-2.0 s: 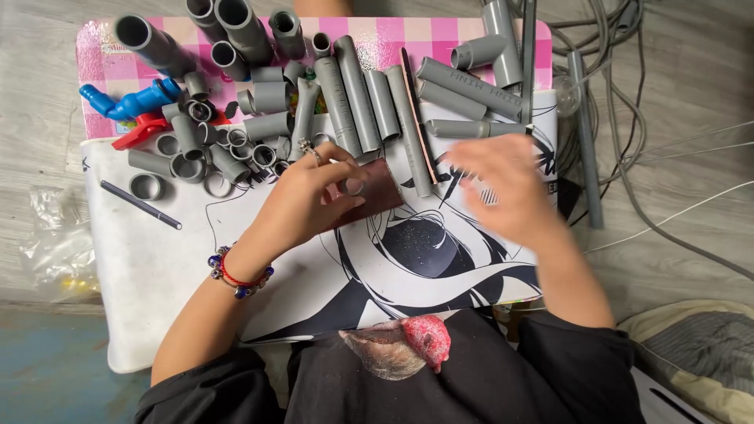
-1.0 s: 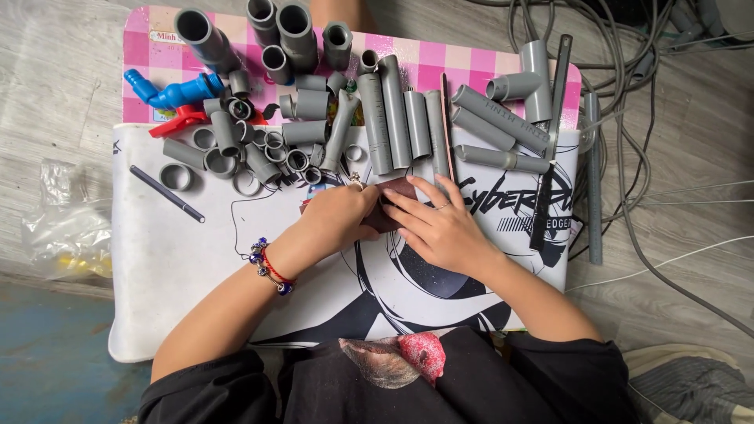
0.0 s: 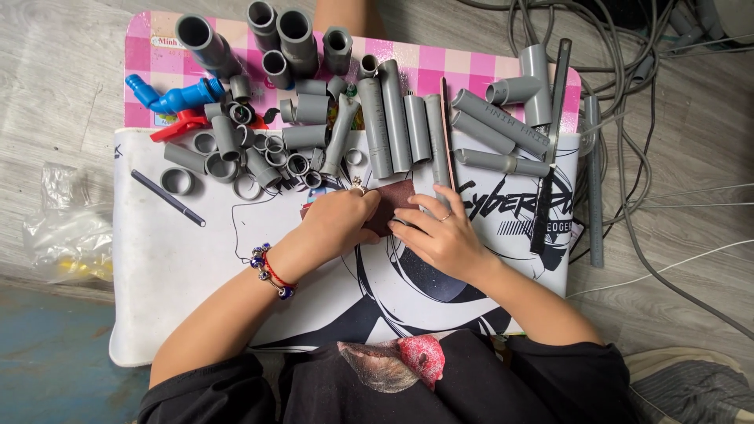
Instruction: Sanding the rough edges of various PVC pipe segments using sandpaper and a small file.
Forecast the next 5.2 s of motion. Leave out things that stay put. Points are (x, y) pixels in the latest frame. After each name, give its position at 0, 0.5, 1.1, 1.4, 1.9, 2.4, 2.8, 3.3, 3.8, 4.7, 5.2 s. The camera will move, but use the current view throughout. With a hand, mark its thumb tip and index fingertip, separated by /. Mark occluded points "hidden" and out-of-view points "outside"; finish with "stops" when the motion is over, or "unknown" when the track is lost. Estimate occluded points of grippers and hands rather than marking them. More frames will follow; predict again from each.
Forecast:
small gray PVC ring: (401, 224) (407, 235) (408, 236) (426, 228) (456, 207) (421, 204) (407, 201) (391, 186) (389, 179) (406, 195) (415, 203)
black and pink nail file: (449, 133) (449, 133) (449, 133) (449, 133) (449, 133) (449, 133) (449, 133) (452, 137) (450, 137) (416, 185) (403, 220)
left hand: (374, 241)/(363, 216) (374, 241)/(365, 216) (374, 239)/(364, 216) (333, 168)/(371, 198) (361, 166)/(368, 176) (420, 222)/(409, 196) (408, 206)/(412, 181) (388, 179)/(394, 174) (380, 174)/(388, 167) (399, 207)/(399, 168) (408, 210)/(412, 173)
right hand: (397, 230)/(393, 227) (396, 248)/(399, 225) (401, 247)/(403, 229) (420, 245)/(419, 213) (481, 203)/(447, 192) (412, 219)/(430, 201) (475, 186)/(466, 201) (457, 174)/(462, 181) (451, 177)/(460, 167) (448, 195)/(440, 180) (440, 198)/(427, 205)

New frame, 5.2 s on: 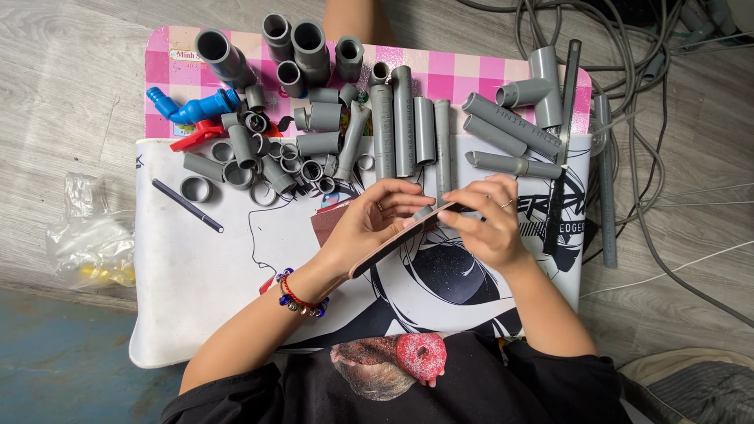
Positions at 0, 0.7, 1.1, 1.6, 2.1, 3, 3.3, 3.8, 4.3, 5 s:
small gray PVC ring: (424, 214) (420, 212) (423, 223) (405, 201) (420, 224) (423, 224) (423, 228) (424, 233) (402, 196) (411, 214)
black and pink nail file: (412, 232) (502, 216) (458, 222) (490, 212) (435, 235) (444, 230) (444, 226) (435, 239) (493, 121) (449, 131)
left hand: (417, 221)/(421, 185) (417, 219)/(423, 197) (428, 234)/(427, 215) (409, 204)/(410, 188) (423, 237)/(420, 218) (427, 241)/(422, 209) (427, 241)/(416, 213) (426, 245)/(420, 219) (388, 184)/(405, 179) (421, 235)/(422, 202)
right hand: (449, 208)/(435, 216) (565, 178)/(544, 181) (523, 201)/(506, 198) (559, 174)/(537, 183) (485, 209)/(477, 215) (493, 204)/(481, 211) (492, 206)/(479, 211) (476, 216)/(465, 216) (526, 165)/(523, 137) (477, 189)/(464, 182)

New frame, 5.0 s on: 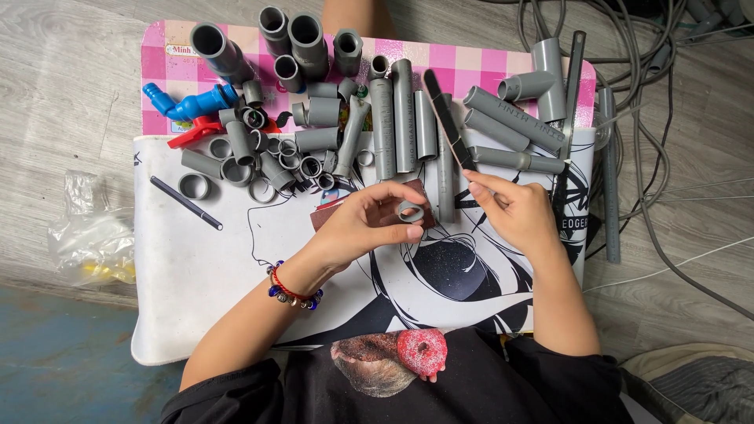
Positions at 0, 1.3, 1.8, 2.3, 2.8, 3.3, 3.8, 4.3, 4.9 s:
small gray PVC ring: (410, 212) (415, 218) (410, 228) (415, 252) (415, 255) (391, 224) (366, 193) stops
left hand: (420, 232)/(421, 199) (430, 230)/(428, 210) (431, 235)/(433, 229) (441, 264)/(433, 263) (441, 272)/(434, 269) (418, 226)/(407, 220) (429, 253)/(419, 263) (442, 273)/(424, 295) (442, 267)/(423, 287)
right hand: (477, 185)/(465, 178) (461, 218)/(457, 225) (452, 216)/(524, 160) (433, 272)/(432, 249) (448, 275)/(430, 255) (467, 225)/(459, 219) (448, 241)/(438, 224) (432, 289)/(429, 269) (434, 284)/(442, 267)

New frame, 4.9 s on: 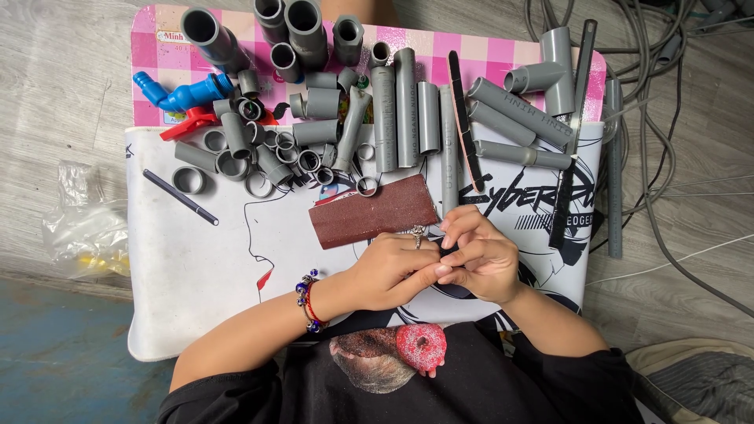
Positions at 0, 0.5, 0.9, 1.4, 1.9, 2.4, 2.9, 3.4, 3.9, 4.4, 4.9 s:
left hand: (445, 265)/(425, 284) (442, 256)/(421, 281) (440, 252)/(419, 281) (444, 260)/(432, 286) (440, 250)/(423, 275) (386, 180)/(398, 180) (386, 171)/(362, 170) (375, 195)/(364, 174) (400, 213)/(406, 204) (388, 235)/(379, 212) (387, 230)/(377, 210)
right hand: (435, 280)/(444, 263) (489, 237)/(469, 262) (455, 218)/(465, 205) (435, 273)/(430, 255) (437, 266)/(456, 256) (442, 221)/(446, 220) (437, 217)/(439, 220) (420, 215)/(425, 209) (418, 216)/(419, 207) (410, 230)/(399, 215) (408, 233)/(397, 207)

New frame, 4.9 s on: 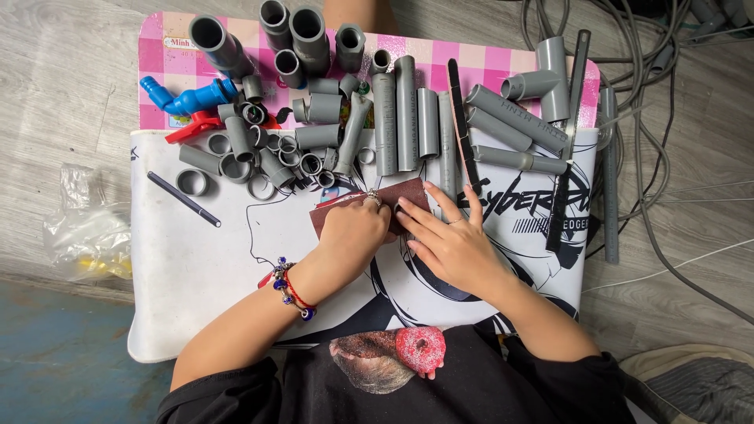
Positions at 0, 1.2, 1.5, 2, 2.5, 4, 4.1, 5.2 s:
left hand: (388, 236)/(378, 216) (390, 237)/(378, 218) (389, 236)/(378, 217) (391, 237)/(378, 218) (390, 239)/(379, 217) (391, 238)/(378, 216) (392, 238)/(379, 217) (410, 236)/(389, 221)
right hand: (409, 239)/(398, 213) (403, 249)/(395, 221) (404, 248)/(395, 222) (408, 246)/(400, 229) (408, 243)/(398, 229) (405, 233)/(401, 229) (407, 228)/(405, 224) (430, 212)/(425, 204)

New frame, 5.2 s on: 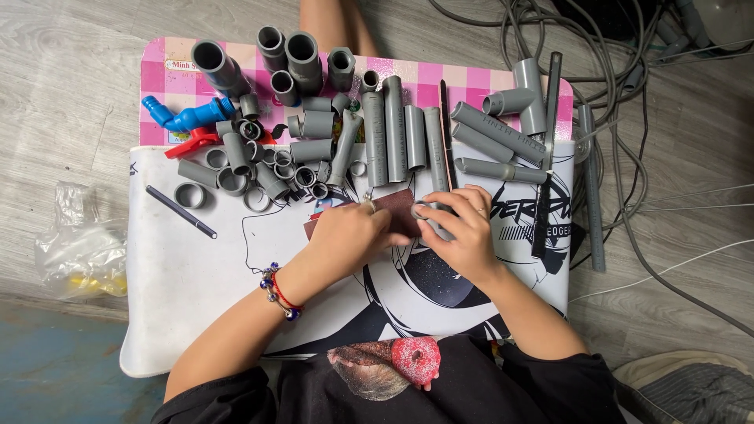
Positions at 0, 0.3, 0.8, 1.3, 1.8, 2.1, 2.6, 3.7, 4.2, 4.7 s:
small gray PVC ring: (422, 213) (404, 243) (430, 210) (422, 213) (414, 216) (426, 224) (419, 225) (417, 244) (420, 243) (423, 242)
left hand: (401, 240)/(380, 227) (335, 168)/(385, 199) (399, 222)/(381, 213) (385, 245)/(378, 217) (388, 247)/(380, 220) (399, 243)/(385, 218) (409, 227)/(400, 220) (416, 232)/(412, 235) (418, 249)/(409, 260) (406, 205)/(403, 190)
right hand: (419, 217)/(414, 209) (406, 249)/(404, 246) (429, 219)/(434, 223) (409, 216)/(403, 212) (414, 222)/(406, 215) (435, 218)/(420, 217) (424, 230)/(421, 222) (405, 257)/(420, 236) (430, 271)/(426, 264) (411, 254)/(421, 228)

